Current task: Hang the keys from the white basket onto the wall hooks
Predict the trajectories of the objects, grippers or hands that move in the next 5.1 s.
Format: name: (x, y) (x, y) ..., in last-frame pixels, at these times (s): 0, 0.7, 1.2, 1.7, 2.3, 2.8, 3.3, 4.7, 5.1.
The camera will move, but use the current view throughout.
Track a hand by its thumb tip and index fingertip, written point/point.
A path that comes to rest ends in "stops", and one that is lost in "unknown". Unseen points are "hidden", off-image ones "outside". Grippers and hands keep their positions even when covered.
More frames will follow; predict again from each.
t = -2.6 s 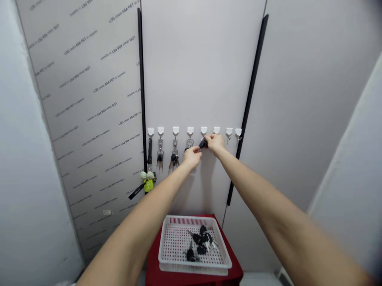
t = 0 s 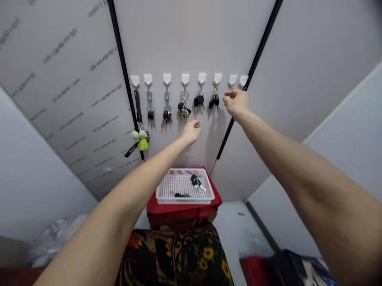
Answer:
black and silver key bunch: (197, 182) (194, 182) (210, 136) (231, 94) (227, 101) stops
black keys on wide ring: (181, 195) (181, 195) (181, 195) (181, 195) (181, 195) (181, 195) (195, 185) (237, 104) (237, 104)
left hand: (199, 131)/(200, 124) (184, 180)/(185, 175) (210, 141)/(212, 137) (229, 108)/(226, 96) (203, 145)/(202, 135) (172, 177)/(173, 171) (194, 177)/(194, 174) (227, 127)/(226, 118) (182, 154)/(173, 134)
right hand: (222, 100)/(221, 99) (193, 180)/(196, 182) (214, 131)/(212, 136) (235, 87)/(232, 90) (231, 106)/(228, 104) (183, 198)/(183, 195) (197, 175)/(196, 176) (250, 95)/(248, 94) (192, 157)/(190, 141)

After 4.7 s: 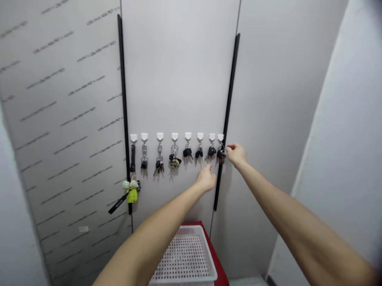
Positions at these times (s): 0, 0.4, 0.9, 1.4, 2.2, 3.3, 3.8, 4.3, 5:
keys with green charm and black strap: (132, 188) (132, 188) (132, 188) (134, 189) (147, 204) (172, 260) stops
small key bunch with metal clip: (144, 162) (144, 162) (144, 162) (144, 162) (148, 177) (171, 254) (171, 254) (171, 254) hidden
black key bunch with metal clip: (159, 163) (159, 163) (159, 163) (159, 163) (159, 163) (159, 163) (163, 155) (172, 186) (186, 247)
brass and black keys on large ring: (174, 160) (174, 160) (174, 160) (174, 160) (174, 160) (174, 160) (173, 155) (181, 190) (198, 246)
left hand: (213, 177)/(212, 168) (171, 210)/(163, 186) (153, 188)/(138, 153) (132, 163)/(129, 159) (146, 168)/(150, 173) (156, 200)/(156, 191) (160, 147)/(162, 151) (171, 175)/(173, 180) (186, 227)/(187, 229)
right hand: (228, 149)/(227, 148) (182, 213)/(180, 193) (158, 186)/(176, 154) (144, 154)/(147, 152) (149, 173)/(152, 178) (176, 178)/(176, 176) (175, 148)/(175, 150) (181, 181)/(179, 185) (198, 205)/(195, 202)

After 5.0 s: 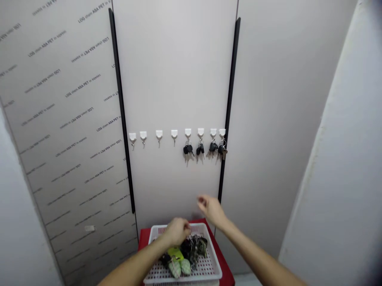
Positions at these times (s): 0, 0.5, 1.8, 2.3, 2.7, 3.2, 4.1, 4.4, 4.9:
small black-headed key bunch: (200, 150) (200, 147) (204, 246) stops
black and silver key bunch: (213, 148) (213, 148) (213, 148) (215, 135) (213, 144) (220, 137) (182, 235) hidden hidden
black keys on wide ring: (222, 150) (222, 150) (222, 150) (223, 139) (217, 151) (224, 153) (188, 244) (185, 241) hidden
left hand: (188, 226)/(190, 228) (191, 147)/(189, 147) (212, 157)/(206, 153) (214, 137)/(212, 138) (210, 142)/(208, 142) (219, 130)/(217, 135) (179, 232)/(181, 232) (177, 236)/(176, 241) (153, 167)/(160, 192)
right hand: (200, 203)/(197, 201) (201, 146)/(201, 145) (224, 150)/(226, 149) (228, 133)/(226, 135) (221, 143)/(219, 147) (226, 145)/(224, 149) (189, 240)/(190, 243) (186, 237)/(192, 242) (182, 166)/(178, 189)

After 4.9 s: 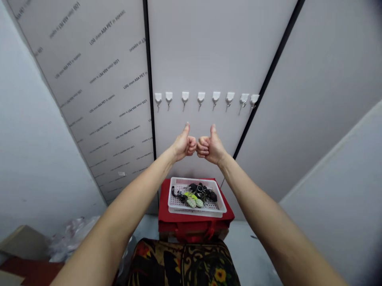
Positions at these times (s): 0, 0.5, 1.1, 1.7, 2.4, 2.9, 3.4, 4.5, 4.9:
black and silver key bunch: hidden hidden hidden hidden hidden hidden hidden (197, 180) (186, 165)
black keys on wide ring: hidden hidden (199, 190) (186, 178) (162, 140) (157, 111) (159, 117) stops
left hand: (186, 123)/(192, 145) (196, 162)/(194, 172) (195, 191)/(197, 186) (183, 175)/(186, 175) (161, 129)/(164, 126) (151, 107)/(155, 105) (155, 123)/(158, 119) (193, 186)/(193, 181) (181, 159)/(183, 161)
right hand: (214, 124)/(208, 144) (200, 159)/(203, 169) (200, 185)/(199, 186) (186, 169)/(188, 171) (166, 133)/(162, 134) (156, 105)/(156, 107) (172, 126)/(171, 128) (197, 175)/(196, 177) (185, 158)/(182, 158)

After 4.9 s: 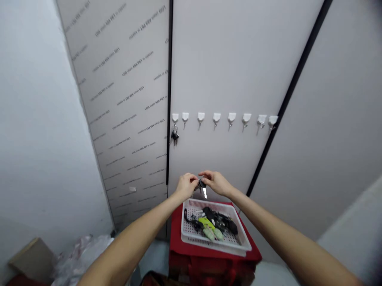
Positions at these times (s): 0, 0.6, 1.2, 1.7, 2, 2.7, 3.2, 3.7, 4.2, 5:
black-headed key bunch: hidden hidden hidden hidden hidden hidden hidden hidden (215, 214) (211, 156)
small black-headed key bunch: (232, 227) (232, 227) (232, 227) (232, 227) (231, 223) (210, 180) (197, 130) (198, 134) stops
black and silver key bunch: (202, 187) (184, 127) (184, 132) stops
left hand: (197, 180)/(199, 182) (178, 125)/(180, 123) (176, 142)/(181, 137) (198, 202)/(201, 199) (202, 210)/(206, 208) (207, 177)/(210, 173) (197, 135)/(194, 128) (197, 149)/(192, 141) (204, 205)/(203, 198) (214, 163)/(212, 156)
right hand: (202, 179)/(198, 179) (185, 124)/(184, 125) (193, 135)/(192, 134) (230, 219)/(224, 217) (232, 220)/(226, 219) (211, 170)/(206, 169) (202, 124)/(199, 123) (209, 141)/(206, 137) (218, 215)/(212, 213) (216, 150)/(215, 150)

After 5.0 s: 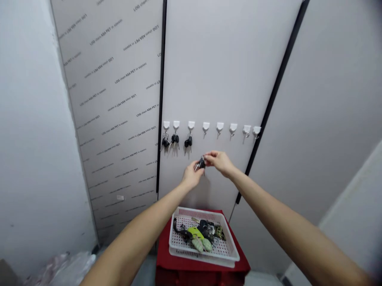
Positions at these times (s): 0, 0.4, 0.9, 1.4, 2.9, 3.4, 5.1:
black key bunch with metal clip: hidden hidden hidden (203, 227) (219, 145) (222, 156) (217, 153)
black-headed key bunch: (201, 164) (203, 140) (204, 143) stops
left hand: (203, 171)/(201, 164) (204, 148)/(199, 138) (198, 176)/(194, 166) (199, 230)/(200, 223) (222, 152)/(217, 146) (226, 169)/(223, 162) (215, 170)/(214, 167)
right hand: (205, 158)/(204, 159) (208, 134)/(207, 134) (212, 172)/(209, 170) (208, 230)/(205, 227) (224, 135)/(225, 136) (229, 144)/(230, 144) unknown

